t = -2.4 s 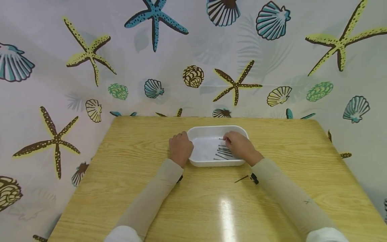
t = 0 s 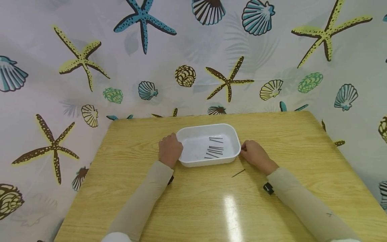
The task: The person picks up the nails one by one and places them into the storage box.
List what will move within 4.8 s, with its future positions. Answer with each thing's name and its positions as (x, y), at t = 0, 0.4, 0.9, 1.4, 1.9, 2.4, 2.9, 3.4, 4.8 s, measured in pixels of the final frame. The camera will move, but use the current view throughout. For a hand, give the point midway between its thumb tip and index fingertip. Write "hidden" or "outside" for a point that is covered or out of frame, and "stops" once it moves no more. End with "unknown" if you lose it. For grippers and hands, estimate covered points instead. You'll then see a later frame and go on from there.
dark metal nail: hidden hidden hidden (243, 149) (246, 146) (245, 140) (237, 136) (224, 138) (212, 141)
right hand: (240, 149) (240, 148) (240, 149) (243, 149) (246, 147) (244, 140) (237, 137) (225, 139) (214, 143)

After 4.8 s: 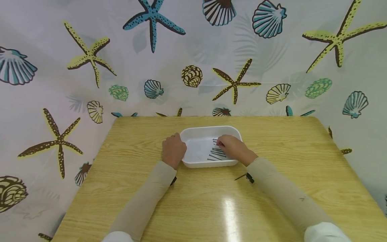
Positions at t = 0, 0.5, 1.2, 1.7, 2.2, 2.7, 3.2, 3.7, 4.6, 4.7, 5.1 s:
right hand: (218, 145) (217, 145) (217, 145) (216, 143) (217, 142) (230, 151) (240, 169) (239, 177) (241, 177) (241, 177) (246, 177)

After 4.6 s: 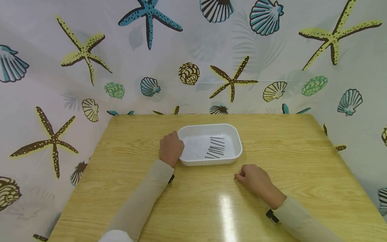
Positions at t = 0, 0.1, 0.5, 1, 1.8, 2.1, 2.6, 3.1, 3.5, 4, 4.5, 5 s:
dark metal nail: (236, 177) (237, 178) (245, 172) (243, 171) (244, 172) (245, 172) (247, 165) (252, 157) (249, 150) (236, 146) (223, 146) (210, 147)
right hand: (238, 175) (239, 175) (243, 174) (245, 172) (244, 173) (245, 172) (247, 166) (252, 158) (249, 152) (237, 147) (224, 148) (213, 147)

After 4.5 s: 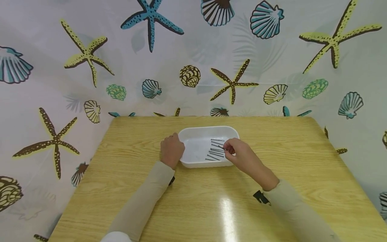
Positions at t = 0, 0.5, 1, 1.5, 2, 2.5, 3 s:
dark metal nail: (223, 148) (210, 148) (202, 151) (196, 153) (197, 156) stops
right hand: (224, 150) (213, 149) (205, 152) (200, 154) stops

